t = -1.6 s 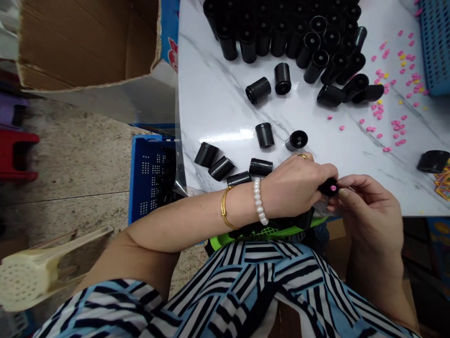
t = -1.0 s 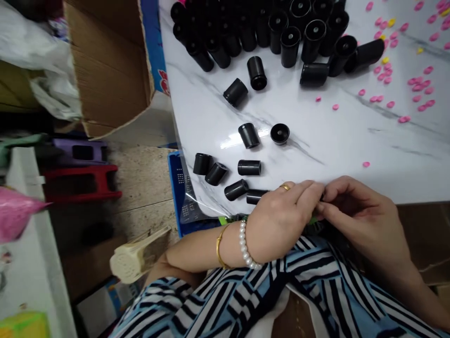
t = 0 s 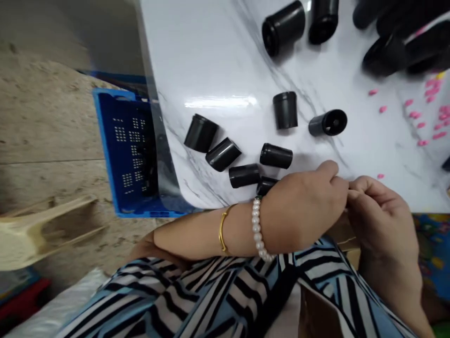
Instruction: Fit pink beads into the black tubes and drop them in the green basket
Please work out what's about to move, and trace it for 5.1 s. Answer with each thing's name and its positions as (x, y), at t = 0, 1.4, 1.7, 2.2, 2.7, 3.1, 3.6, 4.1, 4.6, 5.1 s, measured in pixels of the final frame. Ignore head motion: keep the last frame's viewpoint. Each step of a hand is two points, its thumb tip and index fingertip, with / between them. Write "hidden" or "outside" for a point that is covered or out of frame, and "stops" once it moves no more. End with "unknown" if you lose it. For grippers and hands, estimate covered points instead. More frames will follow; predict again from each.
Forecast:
left hand: (334, 197)/(330, 200) (338, 194)/(327, 212) (332, 209)/(340, 211) (329, 205)/(324, 220) (326, 197)/(314, 207) (325, 201)/(320, 202) (324, 200)/(315, 203) (321, 199)/(315, 210) (328, 203)/(316, 209) (310, 238)/(307, 234)
right hand: (340, 193)/(353, 202) (336, 193)/(344, 198) (325, 209)/(337, 203) (330, 203)/(334, 210) (345, 214)/(340, 201) (330, 199)/(335, 192) (339, 214)/(339, 210) (335, 213)/(331, 206) (332, 211)/(337, 198) (304, 232)/(316, 232)

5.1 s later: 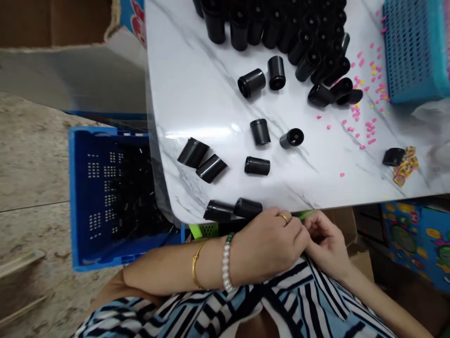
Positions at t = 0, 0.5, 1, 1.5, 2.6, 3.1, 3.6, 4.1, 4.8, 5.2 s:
black plastic tube: (219, 211) (219, 211) (228, 223) hidden hidden hidden hidden hidden hidden hidden
black plastic tube: (248, 208) (248, 208) (257, 225) hidden hidden hidden hidden hidden hidden hidden
black plastic tube: hidden hidden hidden hidden hidden (257, 241) (258, 234) (281, 226) (283, 204) (285, 191)
green plastic basket: (229, 226) (229, 226) (229, 226) (229, 226) (269, 211) (257, 206) (249, 198) stops
small pink bead: (342, 175) (342, 175) hidden hidden hidden hidden hidden hidden (293, 189) (293, 195)
left hand: (298, 240)/(295, 238) (305, 272)/(314, 252) (309, 294)/(321, 283) (264, 250)/(264, 231) (259, 240)/(247, 219) (255, 254)/(245, 239) (257, 247)/(262, 228) (275, 232)/(275, 217) (281, 189)/(278, 185) (286, 195)/(276, 188)
right hand: (293, 238)/(304, 235) (340, 183)/(344, 173) (325, 184)/(325, 172) unknown

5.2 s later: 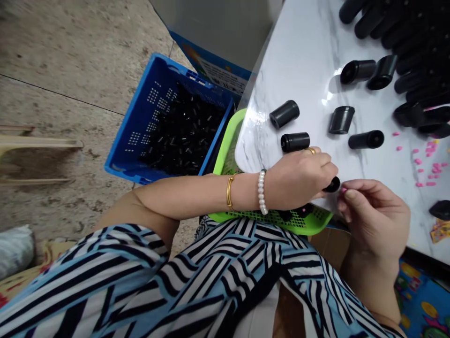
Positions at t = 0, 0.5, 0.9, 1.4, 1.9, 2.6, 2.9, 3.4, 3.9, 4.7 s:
black plastic tube: (331, 184) (339, 189) (336, 187) (332, 185) (329, 183) (331, 186) (330, 187) (334, 186) (329, 176) (329, 188)
left hand: (331, 188)/(323, 178) (334, 181)/(331, 179) (343, 181)/(344, 155) (345, 186)/(327, 167) (329, 189)/(335, 175) (331, 186)/(331, 182) (331, 185)/(335, 180) (327, 187)/(331, 180) (328, 185)/(320, 168) (324, 185)/(344, 178)
right hand: (342, 187)/(346, 183) (357, 180)/(361, 179) (349, 187)/(350, 177) (347, 183)/(347, 173) (340, 177)/(337, 176) (333, 180)/(342, 184) (332, 177)/(341, 178) (341, 180)/(341, 178) (347, 191)/(346, 188) (330, 181)/(330, 182)

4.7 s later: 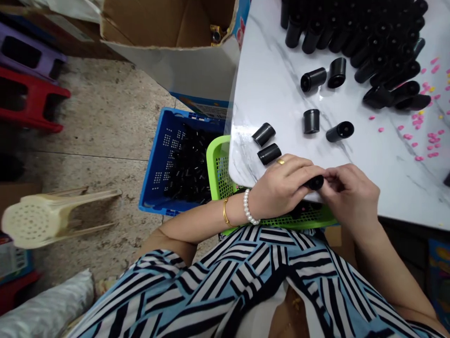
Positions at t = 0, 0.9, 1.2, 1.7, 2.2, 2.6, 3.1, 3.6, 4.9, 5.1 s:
black plastic tube: (264, 133) (264, 133) (264, 133) (264, 133) (264, 133) (264, 133) (264, 133) (264, 133) (323, 193) (323, 194)
left hand: (311, 181)/(325, 171) (316, 177)/(315, 178) (316, 175)/(316, 178) (317, 178)/(314, 175) (317, 177)/(316, 176) (309, 210)/(314, 206) (229, 176)/(218, 156) (262, 156)/(253, 135) (322, 195)/(325, 187) (323, 195)/(323, 187)
right hand: (321, 176)/(321, 177) (317, 181)/(323, 181) (314, 179)/(327, 175) (323, 178)/(330, 176) (308, 179)/(327, 173) (344, 184)/(346, 186) unknown

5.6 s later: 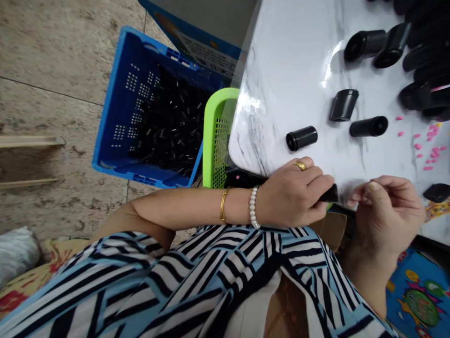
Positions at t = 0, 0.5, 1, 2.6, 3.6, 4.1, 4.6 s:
black plastic tube: (328, 193) (326, 179) (322, 182) (326, 182) hidden hidden (309, 175)
left hand: (328, 194)/(330, 181) (331, 188)/(331, 166) (317, 185)/(331, 175) (330, 187)/(326, 173) (312, 166)/(306, 162) unknown
right hand: (363, 182)/(373, 184) (347, 188)/(347, 184) (328, 173)/(326, 166) (330, 187)/(332, 178) unknown

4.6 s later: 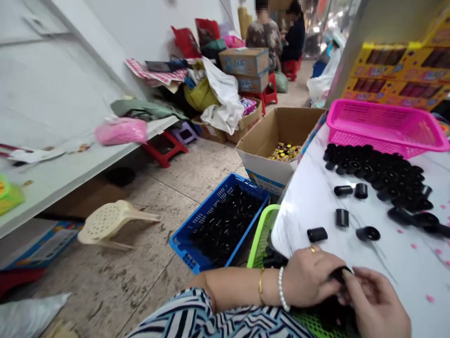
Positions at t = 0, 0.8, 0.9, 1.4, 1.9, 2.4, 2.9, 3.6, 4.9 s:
black plastic tube: (317, 235) (317, 235) (317, 235) (317, 235) (324, 246) (340, 254) (346, 262) (349, 261) (351, 260)
left hand: (343, 286)/(344, 265) (344, 281)/(346, 265) (343, 280)/(345, 264) (334, 311)/(338, 288) (318, 249)/(326, 241) (343, 268)/(338, 246) (347, 270)/(340, 256) (347, 265)/(341, 257) (346, 263)/(343, 254)

